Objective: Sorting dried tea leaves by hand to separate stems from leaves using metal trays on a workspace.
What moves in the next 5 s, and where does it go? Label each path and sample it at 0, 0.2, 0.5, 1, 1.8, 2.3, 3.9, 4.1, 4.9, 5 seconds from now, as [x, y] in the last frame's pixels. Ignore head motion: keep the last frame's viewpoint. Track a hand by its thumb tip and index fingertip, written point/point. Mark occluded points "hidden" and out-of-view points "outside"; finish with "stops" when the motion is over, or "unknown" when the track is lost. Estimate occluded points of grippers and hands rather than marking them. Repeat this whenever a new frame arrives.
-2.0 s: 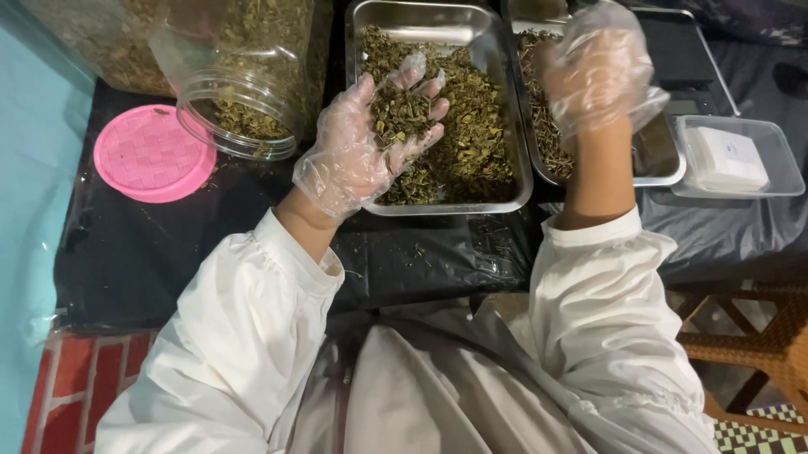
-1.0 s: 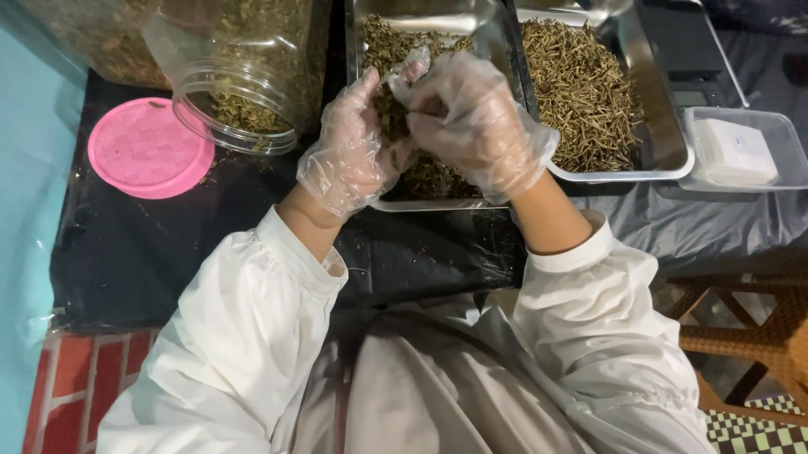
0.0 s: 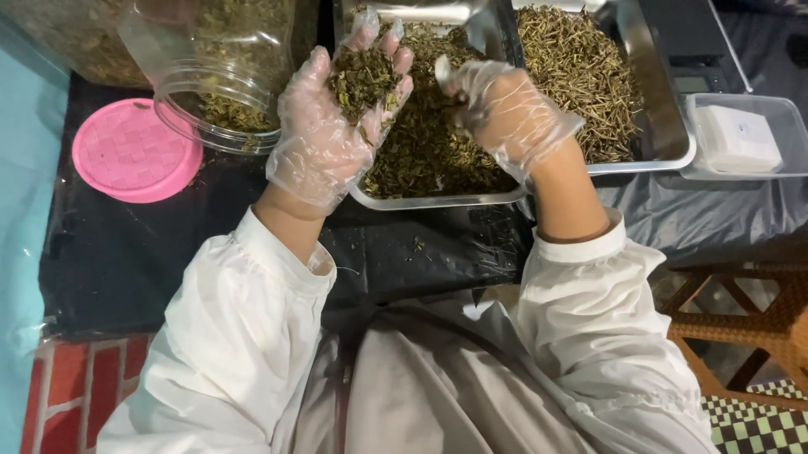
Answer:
handful of dried tea leaves: [362, 81] [363, 83] [365, 85] [382, 100] [367, 86] [366, 88] [357, 83] [362, 83] [384, 108] [384, 111]
left hand: [318, 48]/[368, 34] [319, 49]/[369, 41] [323, 50]/[371, 42] [351, 63]/[398, 57] [331, 52]/[376, 35] [334, 54]/[376, 35] [318, 50]/[363, 30] [329, 50]/[371, 30] [355, 66]/[396, 50] [354, 72]/[394, 55]
right hand: [494, 115]/[463, 101] [602, 112]/[474, 107] [591, 113]/[471, 125] [411, 75]/[404, 70] [477, 51]/[452, 47] [480, 96]/[492, 109] [438, 141]/[456, 115] [545, 29]/[487, 77] [441, 34]/[433, 39] [436, 62]/[436, 57]

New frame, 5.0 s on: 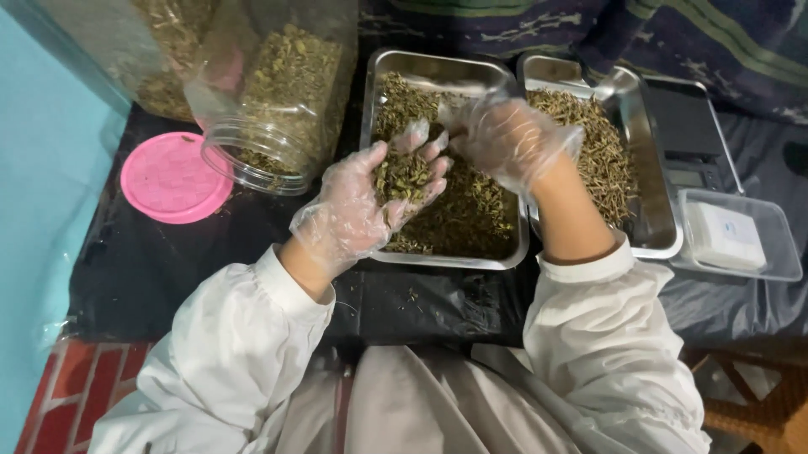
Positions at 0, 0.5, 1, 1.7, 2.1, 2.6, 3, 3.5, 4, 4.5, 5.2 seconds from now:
handful of dried tea leaves: [403, 177] [383, 188] [253, 224] hidden hidden hidden hidden hidden hidden hidden hidden
left hand: [381, 142]/[418, 132] [366, 160]/[392, 151] [234, 204]/[246, 187] [320, 88]/[332, 73] [306, 106]/[329, 65] [319, 87]/[300, 48] [318, 111]/[317, 112] [318, 103]/[326, 59] [305, 133]/[290, 85] [254, 216]/[266, 183] [401, 85]/[415, 73]
right hand: [454, 141]/[455, 136] [443, 144]/[438, 139] [441, 154]/[438, 150] [445, 159]/[440, 154] [444, 161]/[440, 154] [446, 162]/[441, 157] [447, 163]/[441, 157] [449, 162]/[442, 157] [459, 137]/[451, 134] [446, 159]/[435, 151] [472, 123]/[468, 127]

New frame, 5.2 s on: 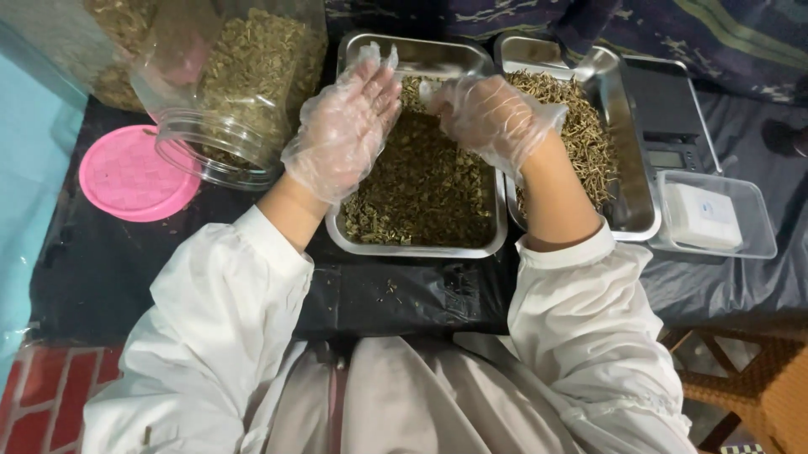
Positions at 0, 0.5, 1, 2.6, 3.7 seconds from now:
small clump of dried tea leaves: hidden [383, 136] [362, 122] stops
left hand: [365, 71]/[380, 58] [361, 93]/[404, 87] [335, 81]/[372, 69] stops
right hand: [443, 109]/[441, 113] [434, 87]/[419, 98] [446, 96]/[430, 94] [430, 151]/[439, 160] [460, 118]/[478, 111]

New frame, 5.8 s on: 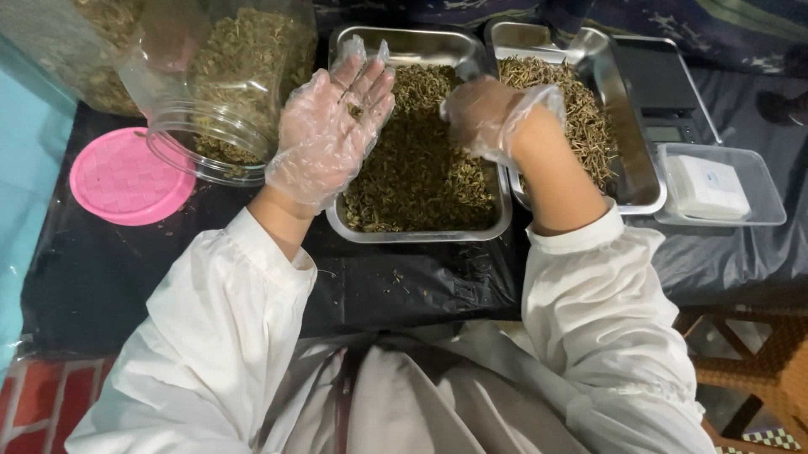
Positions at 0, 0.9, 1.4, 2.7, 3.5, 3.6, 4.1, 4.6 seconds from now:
small clump of dried tea leaves: [353, 110] [355, 114] [355, 115] [355, 114] [356, 114] [355, 114] [357, 115] [394, 138]
left hand: [325, 70]/[359, 63] [325, 71]/[358, 65] [326, 73]/[361, 67] [327, 72]/[360, 64] [326, 73]/[360, 65] [326, 72]/[361, 65] [329, 74]/[364, 65] [389, 108]/[412, 90]
right hand: [467, 130]/[465, 140] [416, 175]/[428, 159] [465, 122]/[472, 127] [461, 121]/[468, 136] [456, 130]/[451, 138] [456, 122]/[458, 125] [466, 118]/[458, 122] [431, 114]/[398, 99]

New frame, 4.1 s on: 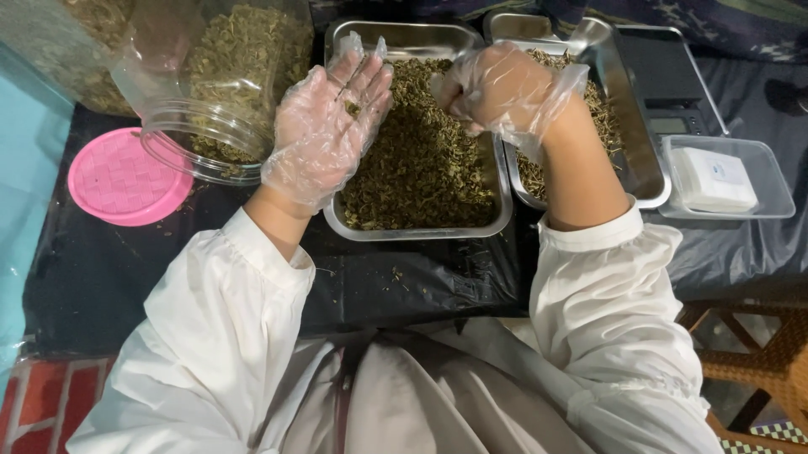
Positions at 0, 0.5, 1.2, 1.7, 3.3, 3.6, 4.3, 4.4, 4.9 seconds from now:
small clump of dried tea leaves: [352, 108] [389, 131] [347, 103] [343, 106] [347, 102] [346, 103] [356, 108] [367, 115] [384, 129]
left hand: [323, 67]/[359, 57] [384, 101]/[407, 82] [329, 72]/[353, 59] [320, 78]/[351, 68] [323, 73]/[352, 62] [323, 74]/[351, 63] [335, 77]/[365, 64] [347, 84]/[378, 68] [364, 95]/[389, 86]
right hand: [464, 110]/[456, 115] [428, 106]/[394, 92] [539, 124]/[485, 151] [428, 151]/[413, 139] [503, 125]/[452, 106] [450, 111]/[445, 109] [483, 109]/[473, 98] [458, 95]/[447, 99] [429, 111]/[417, 107]

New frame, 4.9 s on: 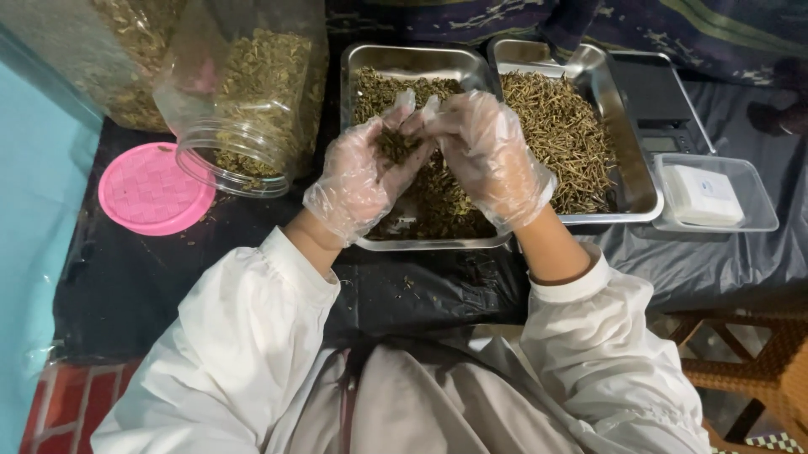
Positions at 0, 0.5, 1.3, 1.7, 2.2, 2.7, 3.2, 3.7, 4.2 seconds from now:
small clump of dried tea leaves: [396, 145] [368, 129] [362, 125] [369, 128] [351, 114] [352, 121] [352, 120] [376, 129] [386, 137]
left hand: [378, 114]/[403, 106] [352, 100]/[373, 87] [341, 98]/[360, 87] [350, 104]/[369, 92] [335, 92]/[354, 77] [336, 94]/[352, 81] [334, 95]/[352, 84] [351, 101]/[381, 85] [382, 112]/[395, 106]
right hand: [440, 129]/[430, 126] [449, 197]/[439, 186] [397, 172]/[388, 167] [432, 140]/[414, 137] [461, 162]/[463, 157] [443, 197]/[427, 173] [417, 127]/[393, 95] [437, 99]/[411, 99] [432, 95]/[402, 106]

